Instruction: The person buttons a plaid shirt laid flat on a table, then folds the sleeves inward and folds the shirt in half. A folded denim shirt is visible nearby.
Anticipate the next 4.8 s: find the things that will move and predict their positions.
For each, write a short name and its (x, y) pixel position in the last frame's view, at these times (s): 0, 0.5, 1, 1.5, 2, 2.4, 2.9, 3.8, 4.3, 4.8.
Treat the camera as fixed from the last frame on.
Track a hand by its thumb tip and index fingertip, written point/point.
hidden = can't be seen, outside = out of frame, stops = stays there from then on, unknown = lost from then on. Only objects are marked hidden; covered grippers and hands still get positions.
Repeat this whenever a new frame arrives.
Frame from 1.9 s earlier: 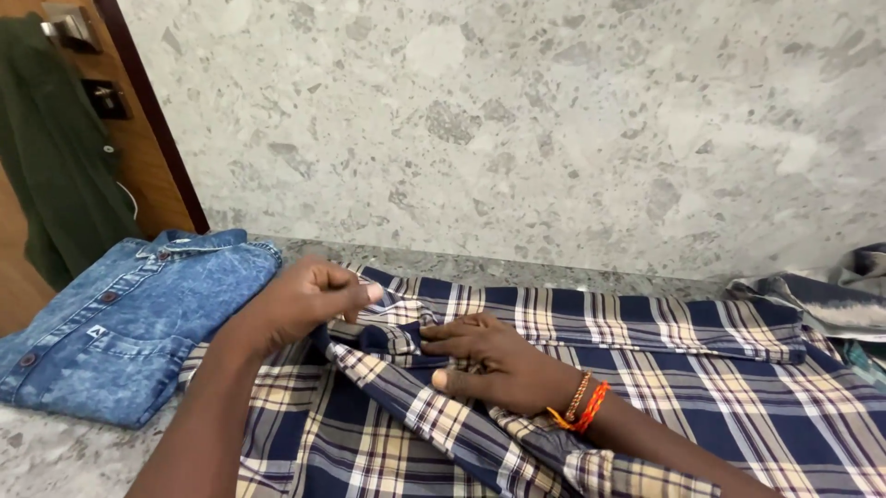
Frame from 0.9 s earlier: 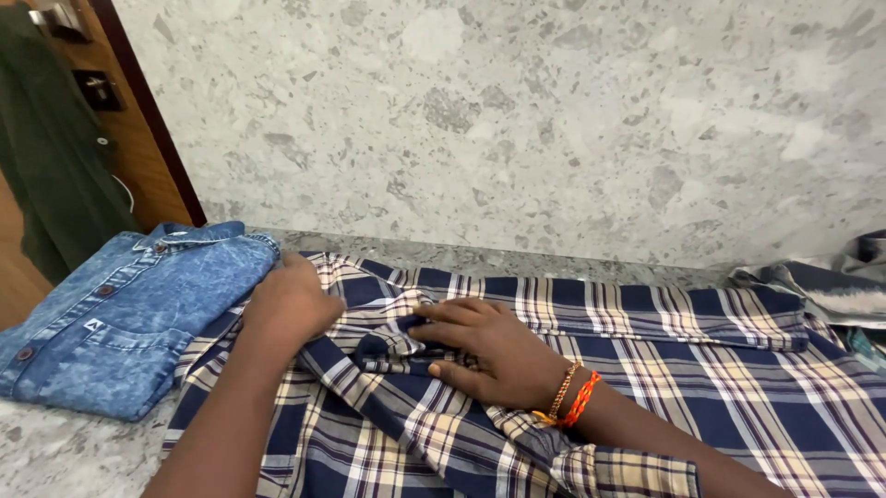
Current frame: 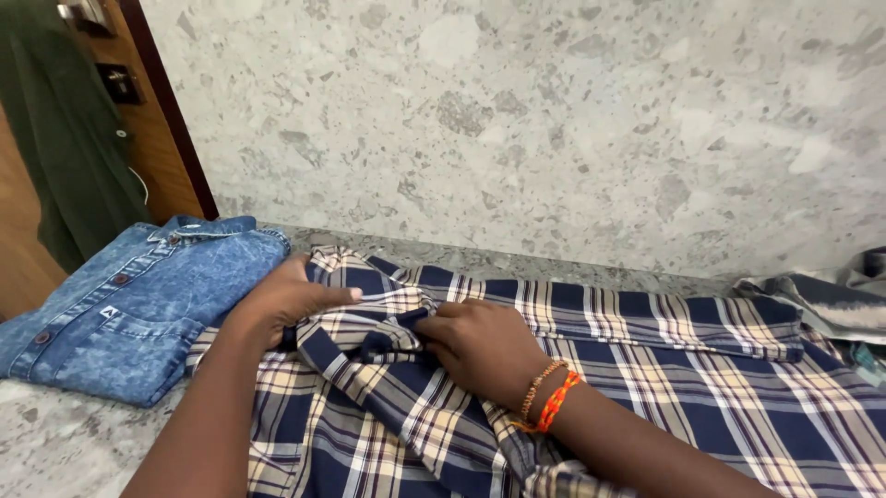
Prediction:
navy and cream plaid shirt: (505, 429) (506, 425) (505, 424) (497, 409) (518, 423) (513, 424) (510, 410) (517, 426) (509, 430) (505, 429)
left hand: (359, 297)/(300, 260) (347, 309)/(300, 257) (384, 310)/(358, 269) (373, 317)/(366, 268) (376, 326)/(370, 331) (380, 255)/(374, 267) (410, 251)/(388, 254) (450, 380)/(408, 371) (452, 343)/(404, 284) (402, 281)/(382, 267)
right hand: (437, 351)/(423, 335) (436, 373)/(429, 362) (403, 356)/(401, 310) (513, 441)/(516, 411) (608, 354)/(587, 344) (638, 359)/(611, 349) (646, 292)/(635, 309) (649, 309)/(644, 317) (676, 336)/(682, 339) (702, 357)/(724, 322)

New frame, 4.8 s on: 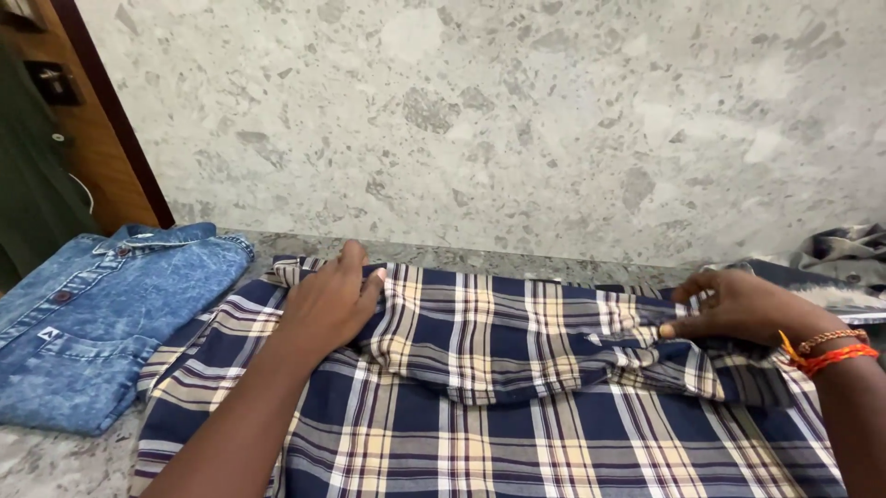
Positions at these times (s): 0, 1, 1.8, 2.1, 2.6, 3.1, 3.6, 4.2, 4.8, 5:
navy and cream plaid shirt: (485, 412) (492, 402) (489, 410) (494, 413) (490, 416) (520, 418) (512, 419) (538, 418) (489, 417) (482, 416)
left hand: (378, 275)/(358, 261) (361, 268)/(346, 266) (463, 353)/(432, 297) (454, 343)/(426, 295) (446, 337)/(424, 287) (500, 435)/(490, 374) (485, 410)/(479, 400) (517, 421)/(505, 390) (407, 302)/(379, 280) (374, 285)/(359, 281)
right hand: (663, 332)/(683, 300) (617, 309)/(657, 288) (537, 361)/(563, 297) (594, 311)/(622, 283) (717, 276)/(733, 295) (681, 307)/(688, 319) (680, 327)/(699, 319) (676, 311)/(691, 293) (686, 296)/(703, 284) (683, 309)/(709, 288)

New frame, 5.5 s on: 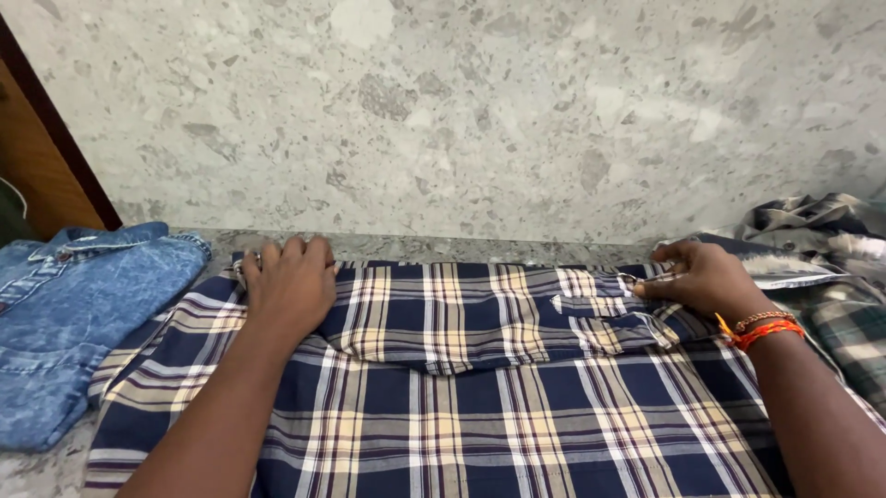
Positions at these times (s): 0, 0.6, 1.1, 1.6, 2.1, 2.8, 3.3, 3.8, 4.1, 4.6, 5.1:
navy and cream plaid shirt: (450, 393) (454, 394) (450, 397) (448, 397) (452, 387) (456, 390) (444, 363) (448, 347) (456, 353) (459, 348) (456, 342)
left hand: (331, 269)/(322, 259) (443, 349)/(433, 288) (401, 326)/(359, 269) (435, 306)/(419, 269) (441, 310)/(393, 253) (319, 284)/(304, 244) (402, 301)/(381, 252) (399, 285)/(380, 240) (398, 288)/(375, 243) (399, 285)/(366, 243) (341, 251)/(280, 218)
right hand: (637, 295)/(660, 261) (450, 327)/(467, 270) (539, 322)/(575, 274) (478, 313)/(506, 263) (493, 302)/(526, 257) (582, 293)/(633, 261) (531, 308)/(553, 260) (547, 290)/(574, 249) (580, 293)/(624, 251) (533, 295)/(554, 256) (536, 329)/(528, 251)

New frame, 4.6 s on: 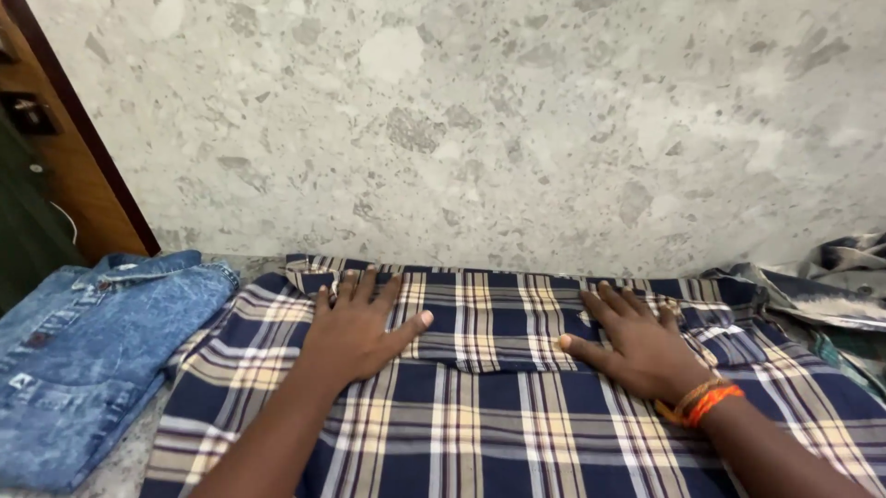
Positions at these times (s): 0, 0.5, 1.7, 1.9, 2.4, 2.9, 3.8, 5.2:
navy and cream plaid shirt: (491, 394) (489, 391) (489, 386) (484, 385) (484, 387) (484, 402) (478, 400) (471, 397)
left hand: (429, 326)/(395, 279) (370, 289)/(310, 254) (334, 253)/(318, 238) (332, 262)/(317, 246) (350, 278)/(314, 239) (339, 306)/(337, 279) (404, 326)/(381, 282) (365, 308)/(337, 266)
right hand: (572, 338)/(593, 294) (577, 381)/(566, 292) (688, 339)/(641, 284) (683, 317)/(669, 281) (696, 336)/(671, 298) (710, 352)/(680, 316) (597, 353)/(603, 295) (585, 326)/(621, 284)

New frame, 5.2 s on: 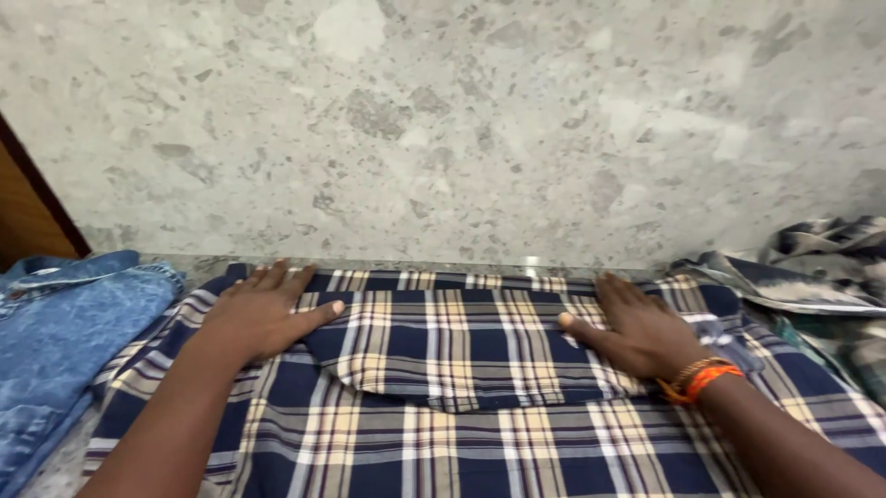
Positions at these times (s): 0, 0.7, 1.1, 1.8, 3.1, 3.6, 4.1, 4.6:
navy and cream plaid shirt: (450, 398) (456, 404) (448, 402) (452, 407) (456, 405) (473, 412) (485, 413) (485, 449)
left hand: (335, 309)/(304, 264) (303, 301)/(292, 290) (302, 279)/(299, 271) (371, 274)/(365, 245) (431, 352)/(385, 282) (406, 345)/(347, 277) (426, 361)/(382, 300) outside/(455, 470)
right hand: (565, 322)/(599, 278) (646, 289)/(664, 294) (629, 305)/(646, 304) (635, 291)/(654, 294) (535, 337)/(568, 283) (623, 333)/(675, 289) (639, 363)/(671, 308) outside/(606, 471)

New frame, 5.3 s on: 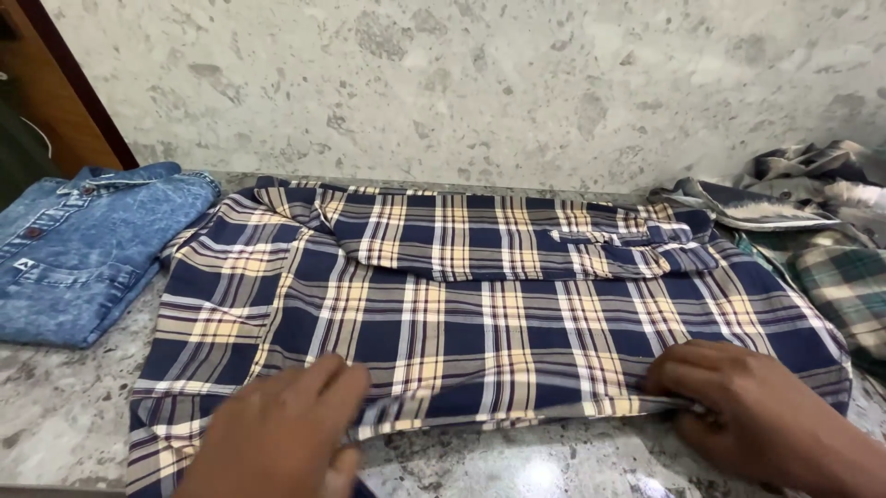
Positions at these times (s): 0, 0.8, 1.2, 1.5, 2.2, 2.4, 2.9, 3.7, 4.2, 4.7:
navy and cream plaid shirt: (464, 311) (459, 279) (462, 278) (463, 280) (462, 277) (461, 281) (457, 279) (424, 271) (430, 264) (435, 258)
left hand: (355, 448)/(357, 415) (279, 155)/(286, 127) (291, 265)/(237, 268) (272, 251)/(248, 265) (266, 262)/(233, 255) (233, 242)/(234, 245) (234, 263)/(239, 219) (277, 235)/(259, 216) (291, 240)/(246, 212) (285, 239)/(267, 219)
right hand: (674, 427)/(640, 398) (687, 321)/(692, 299) (701, 287)/(716, 290) (711, 291)/(722, 306) (695, 300)/(713, 312) (711, 292)/(717, 304) (703, 300)/(706, 307) (335, 217)/(338, 161) (371, 127)/(365, 114) (457, 133)/(452, 108)

